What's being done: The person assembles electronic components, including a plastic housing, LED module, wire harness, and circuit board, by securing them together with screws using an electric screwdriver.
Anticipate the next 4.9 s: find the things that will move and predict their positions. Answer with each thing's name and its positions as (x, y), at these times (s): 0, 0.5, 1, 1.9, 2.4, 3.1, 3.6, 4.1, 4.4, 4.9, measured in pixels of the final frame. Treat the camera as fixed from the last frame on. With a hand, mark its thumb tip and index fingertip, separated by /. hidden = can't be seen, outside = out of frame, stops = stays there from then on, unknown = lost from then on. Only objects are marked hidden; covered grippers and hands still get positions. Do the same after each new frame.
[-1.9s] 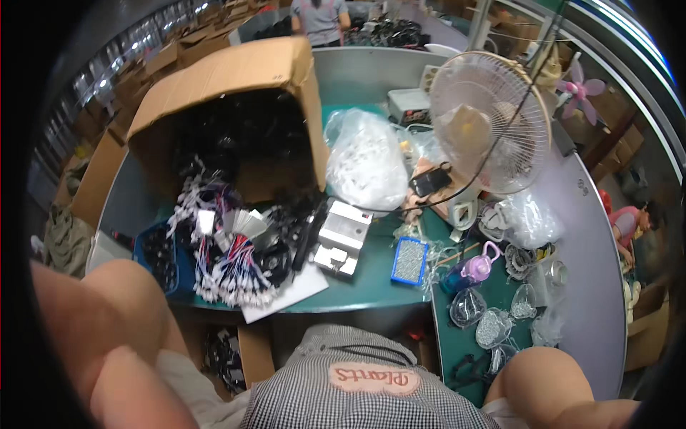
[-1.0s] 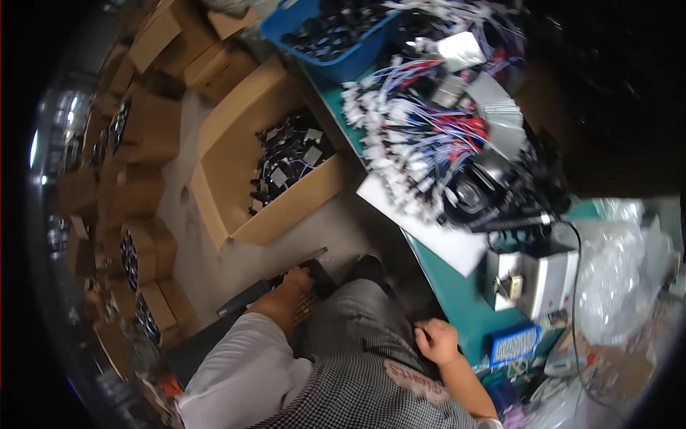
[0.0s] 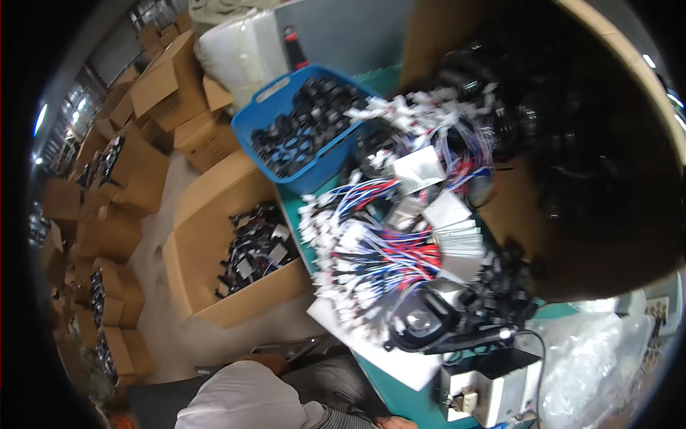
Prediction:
black electric screwdriver: (466, 340) (466, 340) (466, 340) (466, 340) (466, 340) (466, 340) (466, 340) (481, 340) (487, 348) outside
black chair with woven seat mat: (281, 363) hidden hidden (297, 330) (297, 320) (291, 331) stops
left hand: (298, 356)/(293, 351) (299, 340)/(298, 334) (300, 342)/(299, 328) (290, 342)/(292, 332) (327, 315)/(327, 306) (327, 335)/(329, 320) (430, 360)/(442, 347) (444, 351)/(449, 327) (440, 360)/(450, 342) (387, 392)/(403, 385)
right hand: (380, 427)/(381, 420) (380, 416)/(380, 411) (369, 407)/(374, 405) (412, 403)/(414, 402) (420, 405)/(424, 402) outside/(387, 426) (423, 370)/(434, 353) (424, 370)/(441, 352) (421, 381)/(451, 356) outside

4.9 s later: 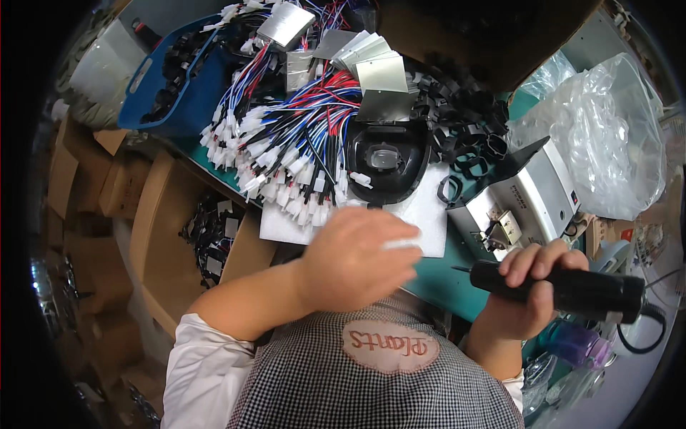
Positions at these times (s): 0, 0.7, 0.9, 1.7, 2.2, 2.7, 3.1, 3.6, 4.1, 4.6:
black electric screwdriver: (563, 290) (558, 283) (554, 281) (565, 297) (571, 299) (569, 295) (580, 294) (574, 297) (555, 303) (524, 285)
black plastic lamp housing: (386, 161) (384, 195) (393, 208) stops
silver LED board with wires: hidden hidden hidden (379, 92) outside (304, 82) (385, 203) (386, 206) stops
left hand: (403, 273)/(414, 248) (372, 258)/(381, 241) (371, 272)/(386, 251) (373, 131)/(385, 116) outside (244, 59)/(266, 12) (379, 235)/(381, 169) (366, 239)/(383, 174) (363, 238)/(382, 179) (366, 242)/(379, 181)
right hand: (540, 287)/(568, 252) (543, 284)/(570, 248) (536, 289)/(570, 242) (546, 305)/(580, 254) (559, 312)/(588, 262) (563, 307)/(592, 258) (591, 313)/(612, 260) (588, 332)/(601, 270) (569, 336)/(581, 271) (517, 305)/(513, 266)

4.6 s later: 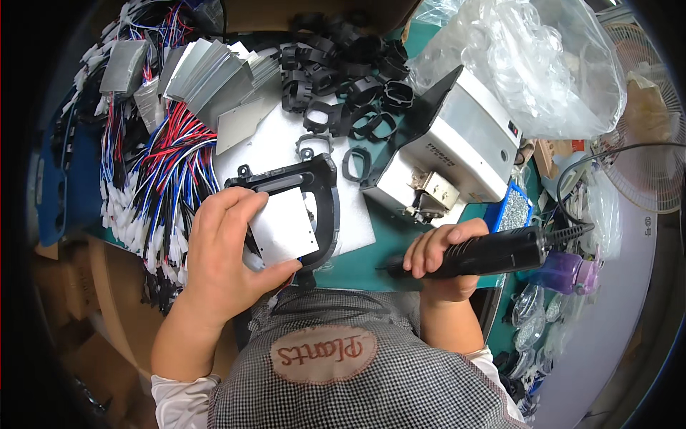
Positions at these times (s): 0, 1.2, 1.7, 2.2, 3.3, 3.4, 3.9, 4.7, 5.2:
black electric screwdriver: (477, 255) (559, 266) (550, 264) (543, 255) (421, 238) (420, 231) (378, 254) (487, 263) (511, 301)
black plastic lamp housing: (286, 218) (287, 219) (288, 217) (288, 217) (292, 214) (291, 213) (290, 211) (303, 217) (281, 217)
silver LED board with wires: (283, 225) (284, 230) (284, 228) (285, 227) (281, 214) (281, 212) (280, 212) (297, 214) (278, 216)
left hand: (280, 263)/(260, 198) (283, 265)/(266, 195) (284, 263)/(266, 194) (284, 263)/(265, 192) (292, 246)/(274, 185) (293, 245)/(273, 184) (294, 244)/(276, 183) (291, 246)/(289, 181) (341, 288)/(341, 249)
right hand: (474, 284)/(456, 234) (580, 308)/(584, 244) (572, 307)/(576, 237) (557, 296)/(564, 225) (492, 329)/(448, 194) (487, 320)/(443, 184) (372, 347)/(369, 204) (479, 280)/(495, 233) (558, 367)/(571, 283)

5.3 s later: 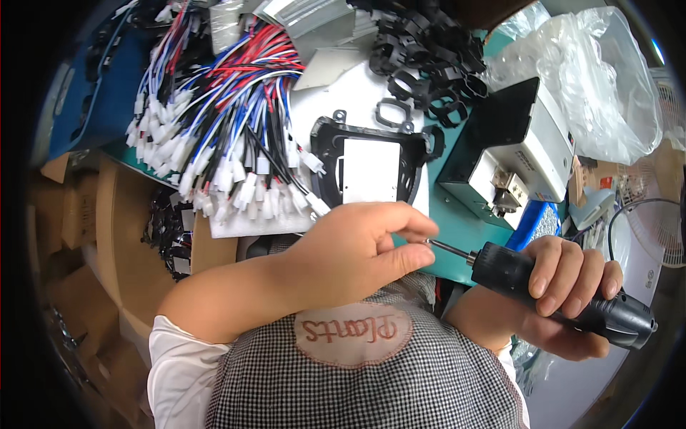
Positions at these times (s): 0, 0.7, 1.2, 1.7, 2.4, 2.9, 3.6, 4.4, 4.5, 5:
black electric screwdriver: (563, 292) (557, 272) (510, 211) (484, 192) (438, 185) (615, 294) (541, 186) (468, 170) (462, 172) (423, 180)
black plastic lamp housing: (371, 172) (371, 172) (373, 177) (376, 170) (370, 168) (422, 190) (163, 253) hidden hidden hidden
silver LED board with wires: (371, 172) (371, 172) (371, 174) (372, 163) (365, 166) (420, 191) hidden hidden hidden hidden
left hand: (419, 257)/(425, 238) (389, 252)/(399, 211) (348, 209)/(350, 131) (349, 197)/(348, 126) (356, 201)/(363, 134) (394, 239)/(373, 138) (156, 266)/(163, 262) outside outside outside
right hand: (595, 360)/(617, 284) (610, 332)/(611, 249) (582, 305)/(555, 162) (524, 302)/(496, 136) (393, 282)/(410, 138) unknown

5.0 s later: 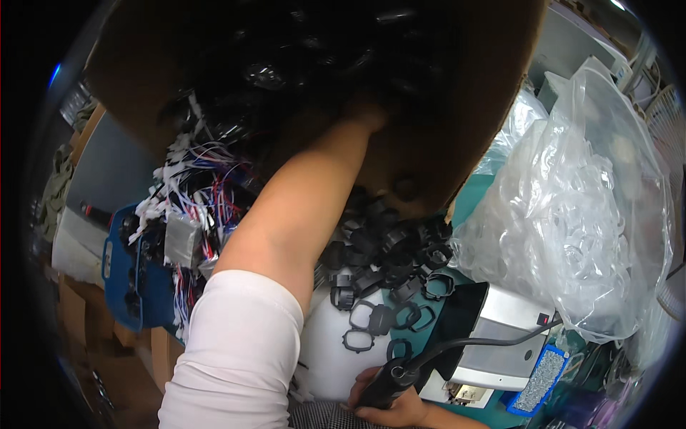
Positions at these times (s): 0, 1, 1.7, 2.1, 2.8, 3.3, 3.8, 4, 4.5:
black electric screwdriver: (386, 386) outside outside outside (464, 422) (469, 423) (460, 427) stops
black plastic lamp housing: (375, 99) (343, 400) (357, 388) stops
clear plastic lens: hidden hidden hidden hidden (533, 285) (351, 389) (359, 388) stops
black plastic retaining ring: (358, 340) (358, 340) (358, 340) (358, 340) (358, 340) (358, 340) (358, 340) (358, 340) (362, 325)
left hand: (396, 111)/(387, 87) outside/(346, 423) (401, 423)/(412, 417) (590, 227)/(586, 205) (549, 310)/(554, 251) (348, 386)/(343, 375) (354, 384)/(348, 386) (351, 389)/(349, 387) (346, 334)/(347, 323)
right hand: (355, 413)/(353, 384) outside outside outside outside/(428, 424) outside/(439, 412) stops

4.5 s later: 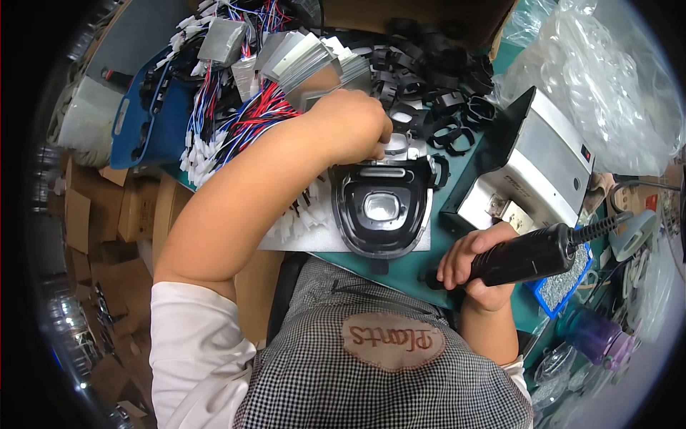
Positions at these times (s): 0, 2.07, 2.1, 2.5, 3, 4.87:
black electric screwdriver: (512, 261) (532, 307) (531, 308) (533, 310) (535, 303) (574, 314)
black plastic retaining ring: (394, 144) (383, 208) stops
silver LED board with wires: hidden (322, 83) (320, 86) (299, 74) (235, 41) (145, 43)
left hand: (376, 149)/(379, 140) (307, 131)/(324, 105) (308, 135)/(324, 111) (281, 76)/(263, 76) (214, 44)/(190, 63) (105, 99)/(121, 43)
right hand: (471, 290)/(480, 241) (498, 334)/(525, 279) (498, 335)/(526, 279) (503, 335)/(530, 281) (507, 325)/(534, 273) (566, 349)/(604, 285)

